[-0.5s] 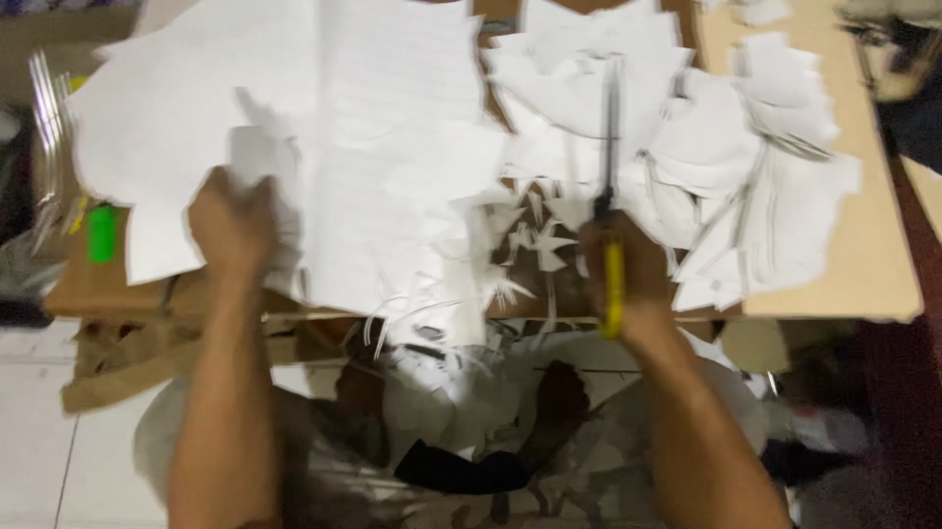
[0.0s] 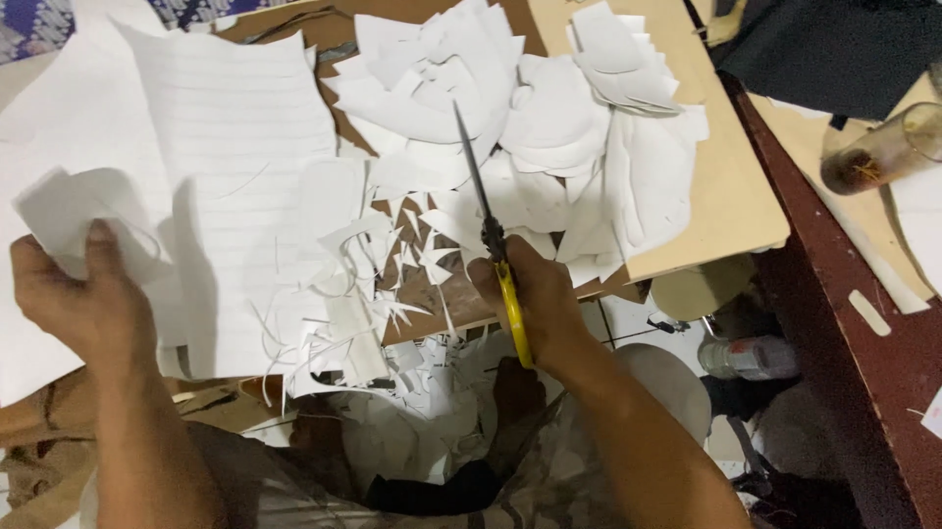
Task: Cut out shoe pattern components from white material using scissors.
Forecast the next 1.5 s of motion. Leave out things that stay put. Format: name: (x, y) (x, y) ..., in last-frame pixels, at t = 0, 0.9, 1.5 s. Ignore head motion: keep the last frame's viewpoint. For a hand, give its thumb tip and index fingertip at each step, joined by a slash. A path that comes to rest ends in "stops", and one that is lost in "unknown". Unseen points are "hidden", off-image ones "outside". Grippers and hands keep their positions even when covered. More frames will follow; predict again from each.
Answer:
yellow-handled scissors: (495, 242) (656, 196) (480, 207)
left hand: (98, 234)/(77, 240) (554, 114)/(510, 74) (328, 226)/(302, 211)
right hand: (474, 268)/(500, 282) (641, 203)/(605, 232) (458, 226)/(475, 257)

